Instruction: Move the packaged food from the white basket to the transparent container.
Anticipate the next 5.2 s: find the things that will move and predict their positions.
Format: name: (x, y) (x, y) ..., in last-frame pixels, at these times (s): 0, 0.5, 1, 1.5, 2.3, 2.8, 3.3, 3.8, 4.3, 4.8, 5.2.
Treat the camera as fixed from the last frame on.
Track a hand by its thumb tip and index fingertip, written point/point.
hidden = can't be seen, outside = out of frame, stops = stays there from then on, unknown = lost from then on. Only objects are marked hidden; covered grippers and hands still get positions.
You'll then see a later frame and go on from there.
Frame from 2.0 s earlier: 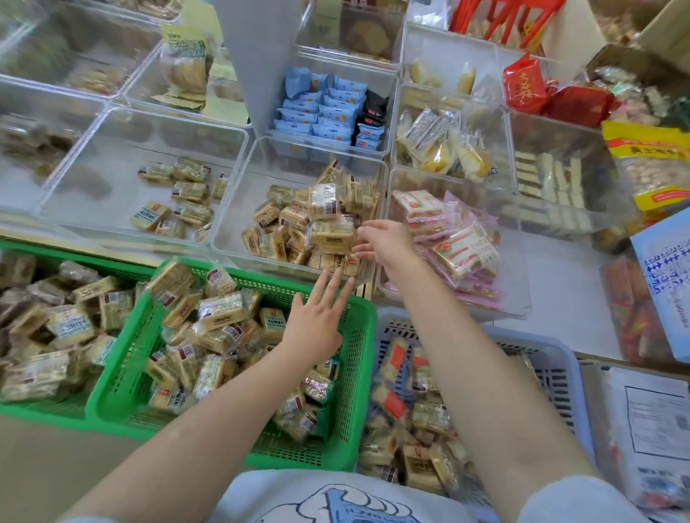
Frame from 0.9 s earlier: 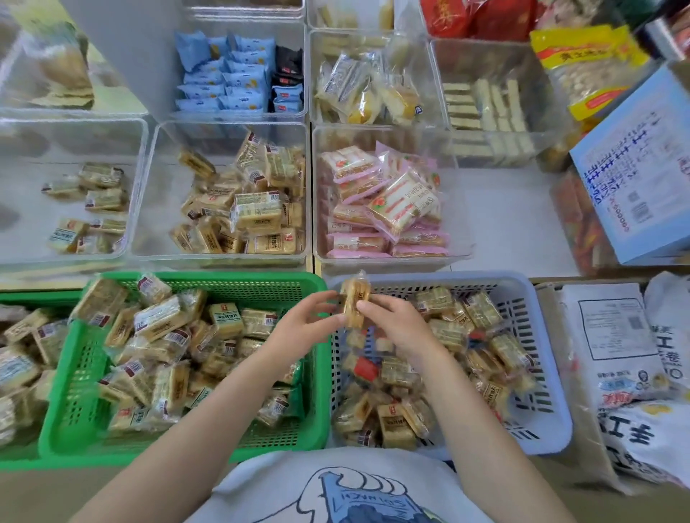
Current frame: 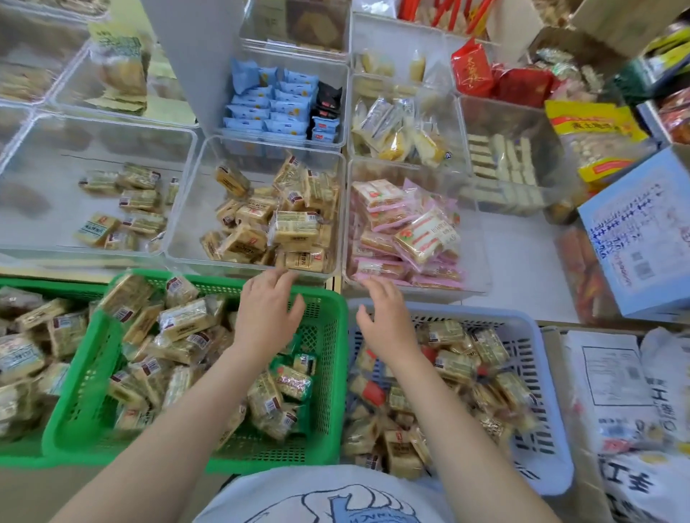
clear-wrapped tan cake packet: hidden (453, 366) (372, 324) (244, 212) hidden hidden hidden hidden hidden hidden hidden
clear-wrapped tan cake packet: (362, 436) (362, 436) (362, 436) (362, 436) (365, 430) (386, 369) (286, 243) (265, 200) (251, 197) stops
clear-wrapped tan cake packet: hidden hidden hidden hidden hidden hidden hidden hidden hidden (448, 439) (401, 382)
left hand: (299, 293)/(294, 271) (390, 360)/(394, 359) (373, 341)/(375, 294) (257, 238)/(248, 206) (355, 393)/(359, 354) (355, 390)/(363, 333) (292, 264)/(282, 221) (290, 241)/(276, 207) (366, 399)/(369, 388) (406, 440)/(405, 413) (396, 403)/(385, 349)
right hand: (363, 304)/(362, 276) (458, 385)/(462, 359) (383, 305)/(382, 331) (334, 304)/(342, 262) (377, 436)/(366, 408) (392, 369)/(397, 355) (342, 275)/(345, 253) (336, 294)/(336, 262) (402, 386)/(407, 378) (446, 436)/(450, 420) (408, 369)/(397, 366)

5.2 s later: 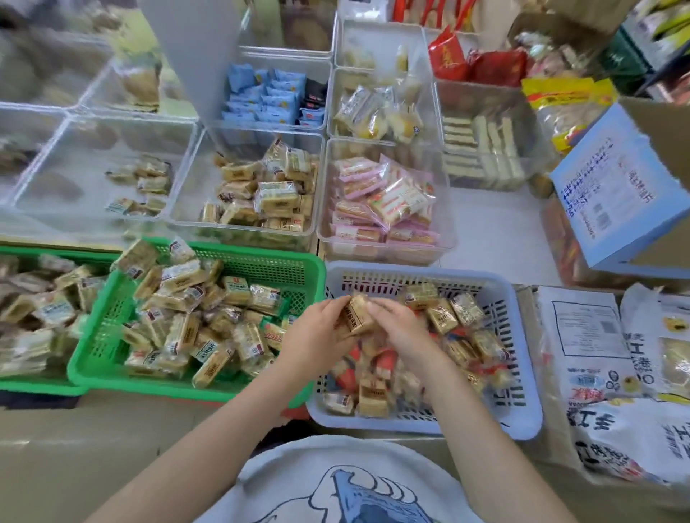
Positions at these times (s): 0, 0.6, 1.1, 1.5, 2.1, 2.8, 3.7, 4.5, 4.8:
clear-wrapped tan cake packet: (358, 314) (242, 168) (259, 193) stops
clear-wrapped tan cake packet: (373, 397) (373, 397) (373, 397) (369, 403) (363, 342) (259, 163) stops
clear-wrapped tan cake packet: hidden hidden hidden hidden hidden hidden (415, 357) (352, 281) (264, 217)
left hand: (355, 333)/(347, 289) (243, 190)/(240, 174) (278, 255)/(277, 237) (330, 366)/(329, 337) (359, 359)/(357, 306) (263, 174)/(246, 156) (354, 311)/(360, 294) (363, 285)/(347, 247) (267, 226)/(251, 191)
right hand: (363, 301)/(357, 303) (311, 272)/(319, 220) (319, 252)/(325, 221) (350, 385)/(370, 377) (376, 329)/(357, 335) (305, 250)/(314, 217) (404, 351)/(406, 326) (368, 266)/(361, 280) (318, 252)/(321, 231)

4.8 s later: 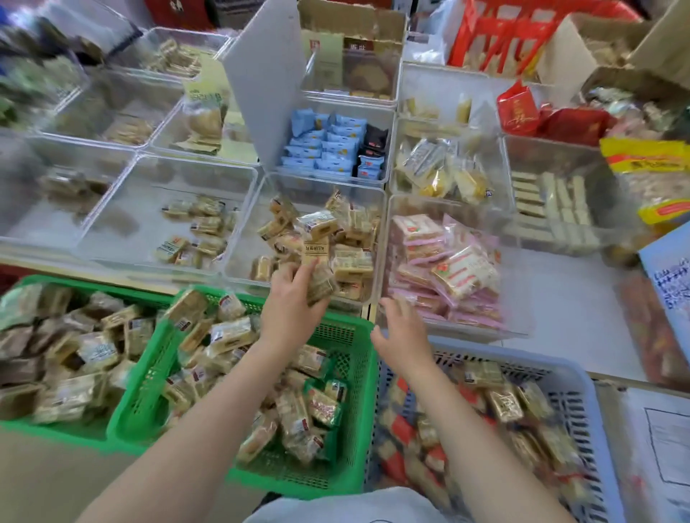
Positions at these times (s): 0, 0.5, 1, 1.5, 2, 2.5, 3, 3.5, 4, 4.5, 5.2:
clear-wrapped tan cake packet: (320, 280) (286, 252) (275, 269) stops
clear-wrapped tan cake packet: (483, 374) (483, 374) (472, 373) (447, 375) (335, 269) (283, 243) (277, 245) stops
clear-wrapped tan cake packet: (428, 431) (428, 431) (428, 431) (428, 431) (428, 431) (428, 431) (428, 431) (422, 401) (343, 286) (319, 241) (314, 247)
left hand: (327, 297)/(312, 257) (309, 281)/(298, 256) (410, 391)/(412, 371) (425, 388)/(429, 345) (340, 286)/(325, 251) (310, 270)/(300, 242) (396, 418)/(399, 386) (401, 427)/(409, 379) (331, 301)/(331, 272) (332, 284)/(319, 238) (355, 451)/(362, 407)
right hand: (377, 325)/(380, 300) (372, 331)/(378, 296) (481, 392)/(482, 362) (450, 380)/(457, 367) (378, 302)/(380, 282) (368, 318)/(372, 287) (442, 403)/(440, 389) (419, 418)/(428, 394) (393, 313)/(399, 292) (374, 330)/(382, 303) (371, 504)/(374, 479)

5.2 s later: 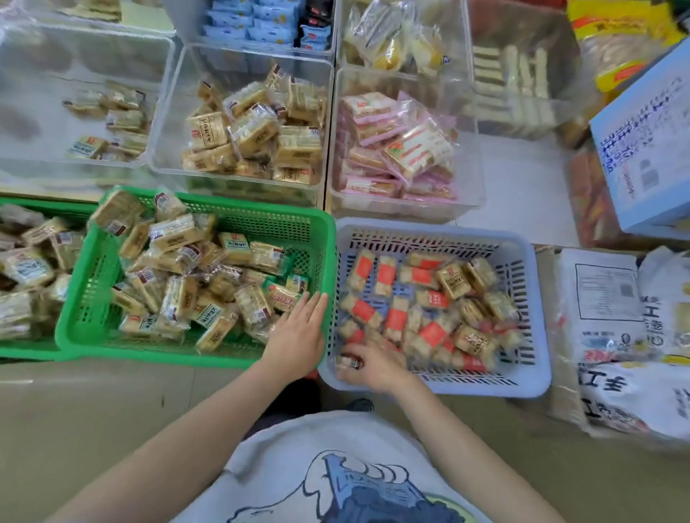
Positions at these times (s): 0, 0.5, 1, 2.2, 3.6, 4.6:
clear-wrapped tan cake packet: (350, 363) (371, 350) (364, 298) hidden hidden hidden
clear-wrapped tan cake packet: (454, 280) (454, 280) (454, 280) (454, 280) (304, 177) (223, 121)
left hand: (318, 327)/(322, 290) (317, 327)/(323, 291) (362, 328)/(348, 275) (314, 201)/(315, 176) (301, 170)/(281, 139) (393, 258)/(396, 261)
right hand: (336, 368)/(339, 351) (370, 345)/(366, 322) (384, 280)/(374, 269) (343, 211)/(345, 182) (325, 213)/(342, 154) (439, 282)/(455, 272)

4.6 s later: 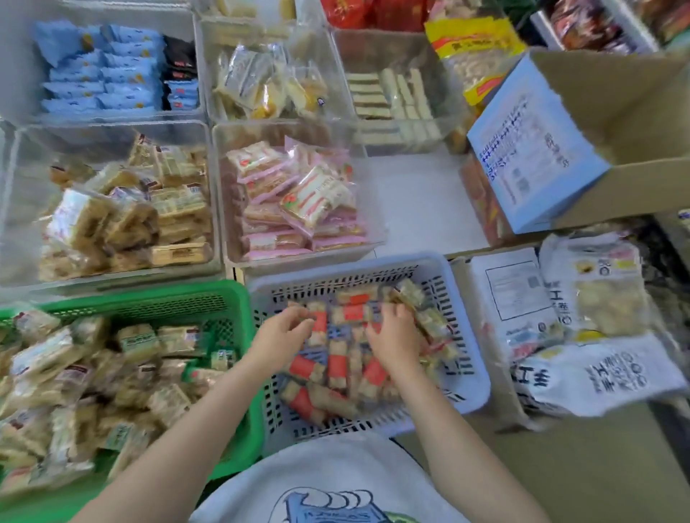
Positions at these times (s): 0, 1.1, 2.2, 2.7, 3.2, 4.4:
clear-wrapped tan cake packet: (395, 319) (142, 265) (128, 222) (128, 222) (128, 222) hidden
clear-wrapped tan cake packet: hidden hidden (408, 366) (414, 346) (394, 322) (68, 218)
left hand: (310, 319)/(315, 318) (121, 276)/(135, 286) (323, 350)/(329, 351) (407, 353)/(398, 342) (391, 327)/(380, 324) (124, 276)/(136, 242)
right hand: (366, 322)/(380, 305) (224, 267)/(227, 250) (397, 361)/(405, 332) (419, 340)/(419, 332) (414, 315)/(405, 320) (222, 296)/(215, 246)

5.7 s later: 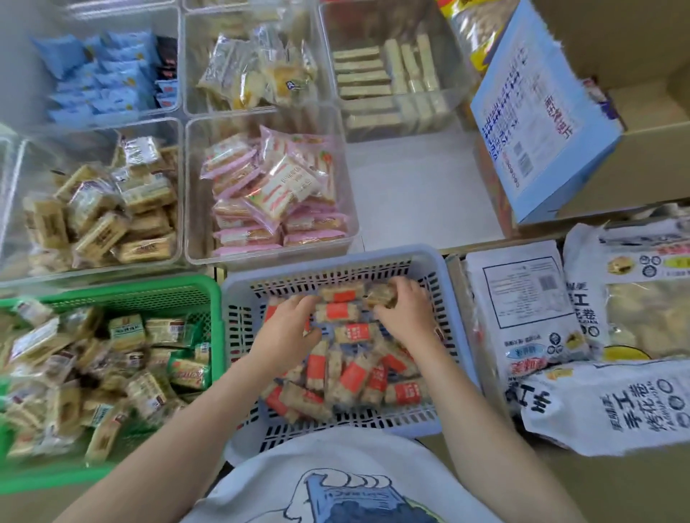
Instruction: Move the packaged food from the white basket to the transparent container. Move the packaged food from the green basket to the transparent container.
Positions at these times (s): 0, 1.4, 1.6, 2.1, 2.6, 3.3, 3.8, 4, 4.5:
clear-wrapped tan cake packet: (425, 328) (425, 328) (425, 328) (425, 328) (425, 328) (370, 315) (177, 321) (52, 326) outside
left hand: (320, 324)/(321, 294) (68, 249)/(34, 196) (81, 228)/(43, 175) (76, 229)/(37, 183) (301, 337)/(307, 301) (317, 345)/(313, 300) (185, 348)/(175, 292) (39, 351)/(41, 296) outside
right hand: (375, 303)/(389, 281) (95, 247)/(66, 204) (113, 219)/(74, 187) (86, 232)/(78, 179) (361, 337)/(370, 320) (369, 305)/(377, 303) (170, 332)/(178, 301) (31, 351)/(50, 315) outside

